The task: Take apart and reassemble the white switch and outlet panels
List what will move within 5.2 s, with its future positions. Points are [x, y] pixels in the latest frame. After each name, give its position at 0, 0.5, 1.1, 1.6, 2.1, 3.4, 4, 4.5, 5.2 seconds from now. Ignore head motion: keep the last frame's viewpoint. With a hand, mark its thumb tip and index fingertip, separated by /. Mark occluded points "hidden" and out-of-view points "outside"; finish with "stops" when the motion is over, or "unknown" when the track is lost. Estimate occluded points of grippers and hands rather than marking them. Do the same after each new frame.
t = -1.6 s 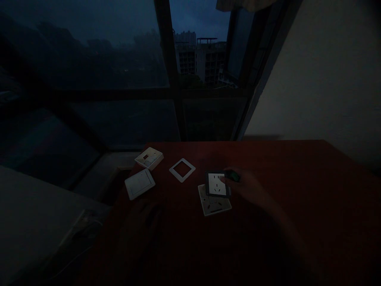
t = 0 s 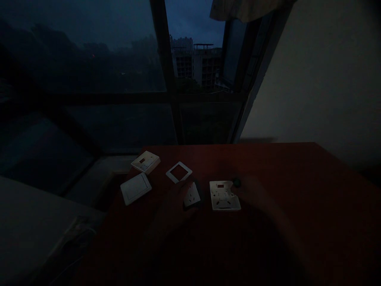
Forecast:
five-hole outlet module with dark rim: [190, 195] [195, 196] [195, 196] [195, 196] [188, 207] [200, 194] [199, 191] [205, 193] [207, 193]
white square outlet cover frame: [179, 172] [179, 172] [181, 176] [192, 175] [208, 180] [223, 187] [219, 187] [214, 193] [209, 193]
white plastic mounting box: [224, 195] [214, 185] [170, 165] [173, 168] stops
green-handled screwdriver: [237, 183] [231, 173] [194, 178] [204, 180] [216, 189] [238, 183] [241, 184] [236, 186] [229, 188]
left hand: [194, 208]/[193, 182] [202, 208]/[195, 171] [175, 174]/[168, 158] [173, 177]/[173, 164] [187, 212]/[181, 187] [197, 190]/[196, 180] [196, 183]/[198, 180] [199, 183]/[201, 181] [204, 186]/[203, 181]
right hand: [235, 187]/[229, 184] [225, 177]/[220, 172] [188, 179]/[185, 173] [200, 183]/[194, 177] [214, 192]/[205, 185] [233, 187]/[231, 186] [230, 189]/[230, 190] [225, 191]/[221, 188] [218, 191]/[215, 188]

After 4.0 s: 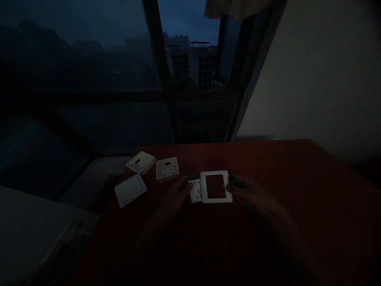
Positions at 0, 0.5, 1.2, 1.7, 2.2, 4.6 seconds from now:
five-hole outlet module with dark rim: [196, 191] [202, 193] [204, 192] [205, 191] [206, 193] hidden
white square outlet cover frame: [215, 187] [211, 193] [205, 193] [205, 191] [206, 193] hidden
green-handled screwdriver: [238, 183] [231, 185] [224, 187] [224, 186] [224, 186] [228, 190]
left hand: [193, 183]/[195, 180] [195, 183]/[197, 180] [200, 186]/[200, 180] [201, 188]/[200, 180] [199, 185]/[200, 180] unknown
right hand: [226, 188]/[227, 189] [222, 190]/[217, 187] [215, 191]/[212, 187] [214, 189]/[215, 187] [216, 191]/[213, 185] [217, 192]/[214, 188]

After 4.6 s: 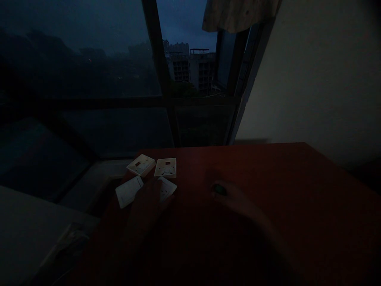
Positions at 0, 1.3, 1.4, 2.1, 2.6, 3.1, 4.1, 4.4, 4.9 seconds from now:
green-handled screwdriver: [220, 189] [189, 181] [180, 180] stops
right hand: [214, 194]/[211, 190] [205, 195]/[198, 184] [207, 192]/[200, 186] [212, 187]/[208, 190] [212, 190]/[209, 194] stops

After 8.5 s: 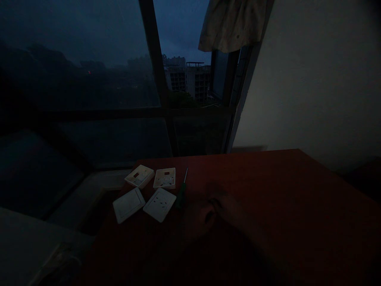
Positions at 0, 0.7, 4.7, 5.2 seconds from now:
white plastic mounting box: [165, 178] [165, 178] [192, 174] [213, 193]
green-handled screwdriver: [182, 191] [182, 191] [227, 185] [229, 183]
left hand: [214, 215]/[217, 216] [214, 215]/[217, 217] [202, 179]/[201, 171] [212, 211]/[210, 180]
right hand: [213, 202]/[208, 205] [213, 202]/[209, 206] [223, 181]/[221, 185] [224, 187]/[224, 189]

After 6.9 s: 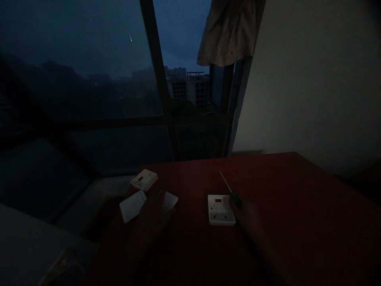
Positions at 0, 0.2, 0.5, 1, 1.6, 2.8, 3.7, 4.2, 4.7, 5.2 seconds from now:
five-hole outlet module with dark rim: [166, 203] [168, 204] [182, 211] [190, 218] [190, 219] [192, 220] [190, 221] [191, 218] [194, 227] [194, 227]
white square outlet cover frame: [166, 203] [168, 204] [183, 210] [190, 217] [190, 218] [193, 215] [190, 194] stops
green-handled screwdriver: [234, 196] [234, 197] [235, 197] [241, 241] [232, 259] [229, 259] [231, 258] [232, 258] [235, 254] [238, 197]
left hand: [170, 206]/[165, 190] [172, 210]/[167, 193] [185, 220]/[183, 197] [193, 229]/[192, 203] [194, 229]/[192, 202] [197, 227]/[194, 201] [196, 197]/[195, 182] [196, 221]/[193, 199] [199, 241]/[196, 207] [197, 240]/[197, 207]
right hand: [231, 200]/[229, 199] [232, 200]/[230, 199] [232, 198]/[231, 197] [241, 251]/[237, 233] [238, 274]/[229, 254] [232, 268]/[227, 253] [235, 265]/[229, 255] [236, 264]/[232, 256] [241, 262]/[237, 253] [234, 200]/[232, 199]

